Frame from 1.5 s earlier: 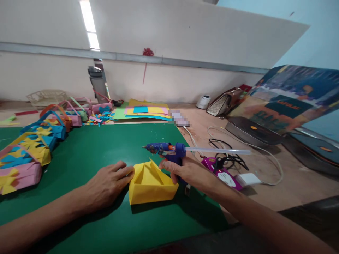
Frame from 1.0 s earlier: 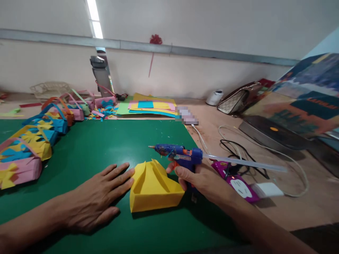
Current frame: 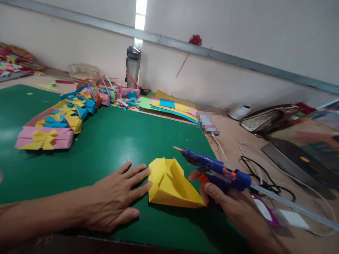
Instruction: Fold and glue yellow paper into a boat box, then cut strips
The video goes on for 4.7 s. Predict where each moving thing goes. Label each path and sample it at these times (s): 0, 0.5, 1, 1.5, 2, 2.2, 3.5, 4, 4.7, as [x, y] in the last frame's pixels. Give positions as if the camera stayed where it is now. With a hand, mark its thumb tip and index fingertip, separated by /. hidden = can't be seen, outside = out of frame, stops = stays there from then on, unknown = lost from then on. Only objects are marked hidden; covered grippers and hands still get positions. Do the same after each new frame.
blue hot glue gun: [218, 173] [216, 175] [215, 175] [215, 175] [214, 173] [213, 172] [189, 169] [189, 165] [219, 160]
left hand: [138, 211]/[157, 185] [146, 203]/[155, 187] [151, 182]/[159, 177] [153, 181]/[166, 168] [148, 191]/[160, 186] [156, 189]/[166, 175] [155, 187]/[157, 183] [155, 187]/[157, 183] [152, 177]/[165, 173]
right hand: [199, 177]/[190, 181] [200, 180]/[189, 177] [202, 182]/[190, 179] [202, 182]/[191, 178] [202, 179]/[192, 177] [200, 178]/[191, 176] [187, 185]/[200, 188] [185, 179]/[194, 178] [204, 169]/[203, 170]

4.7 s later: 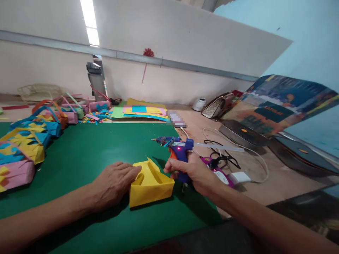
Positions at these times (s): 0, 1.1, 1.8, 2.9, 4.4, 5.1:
yellow folded paper box: [150, 184] [150, 187] [150, 187] [143, 187] [143, 187] hidden
blue hot glue gun: [177, 147] [172, 154] [154, 126] [143, 125] [144, 125] [146, 127]
left hand: [131, 181]/[142, 173] [152, 166]/[158, 168] [174, 149]/[169, 147] [165, 142]/[162, 143] [165, 145]/[161, 144] [165, 146]/[160, 145]
right hand: [167, 158]/[170, 160] [163, 164]/[162, 163] [168, 148]/[167, 133] [167, 189]/[156, 191] [160, 178]/[145, 179] unknown

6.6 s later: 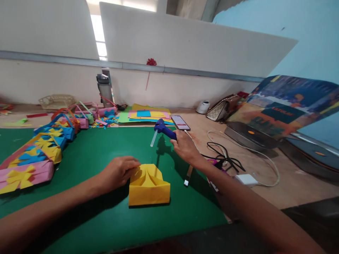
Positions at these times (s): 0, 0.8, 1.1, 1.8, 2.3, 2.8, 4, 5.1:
blue hot glue gun: [164, 129] [172, 130] [168, 149] [171, 154] [156, 168] [150, 164] [172, 133] [155, 132]
left hand: [138, 166]/[143, 169] [141, 175]/[144, 175] [139, 174]/[141, 178] stops
right hand: [172, 140]/[169, 136] [171, 146]/[173, 143] [173, 161]/[174, 162] [172, 175]/[166, 171] [171, 181]/[164, 179] [164, 174]/[159, 170] [174, 140]/[170, 125] [160, 134]/[154, 124]

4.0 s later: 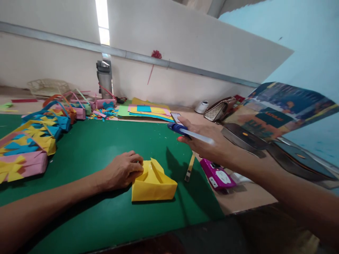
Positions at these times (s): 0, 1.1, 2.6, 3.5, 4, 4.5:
blue hot glue gun: [179, 129] [156, 128] [161, 130] stops
left hand: [142, 170]/[142, 174] [144, 169]/[144, 174] [141, 178]/[146, 172] [138, 180]/[150, 174] [139, 177]/[148, 168] [141, 173]/[148, 168]
right hand: [180, 136]/[176, 122] [162, 130]/[156, 120] [159, 182]/[149, 169] [164, 181]/[150, 176] [157, 178]/[147, 166] [156, 180]/[145, 167]

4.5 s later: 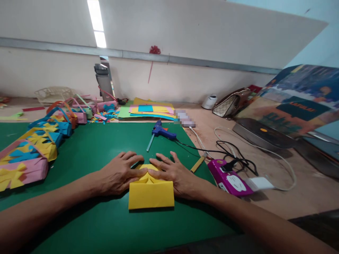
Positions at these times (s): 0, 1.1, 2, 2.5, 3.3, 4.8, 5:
yellow folded paper box: [151, 188] [150, 187] [143, 171] [135, 157] [144, 159] [152, 156] [154, 158]
left hand: [140, 177]/[148, 172] [121, 190]/[134, 187] [126, 156]/[136, 152] [127, 153]/[136, 158] [134, 158]/[133, 176] [146, 166]/[144, 179] [147, 169]/[144, 180]
right hand: [156, 185]/[145, 171] [169, 180]/[158, 175] [167, 182]/[168, 188] [163, 159]/[161, 152] [160, 151]/[157, 155] [149, 177]/[151, 180] [149, 182]/[149, 183]

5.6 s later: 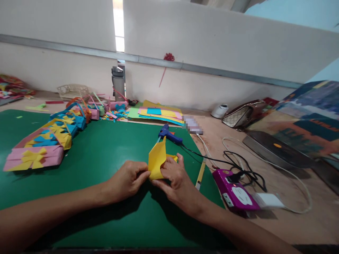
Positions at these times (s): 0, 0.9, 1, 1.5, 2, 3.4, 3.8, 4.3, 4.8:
yellow folded paper box: [159, 160] [156, 159] [156, 159] [156, 161] [156, 159] [153, 156] [151, 159] stops
left hand: [149, 172]/[147, 182] [148, 174]/[150, 182] [148, 174]/[149, 182] [144, 177]/[145, 185] [145, 172]/[147, 180] [143, 167]/[143, 164] [157, 178]/[156, 181] [153, 177]/[156, 186] [153, 180]/[158, 186]
right hand: [153, 180]/[156, 183] [151, 178]/[156, 181] [151, 179]/[155, 182] [150, 179]/[158, 185] [153, 177]/[157, 180] [164, 160]/[171, 175] [160, 164]/[158, 174] [160, 161]/[165, 175] [160, 162]/[165, 177]

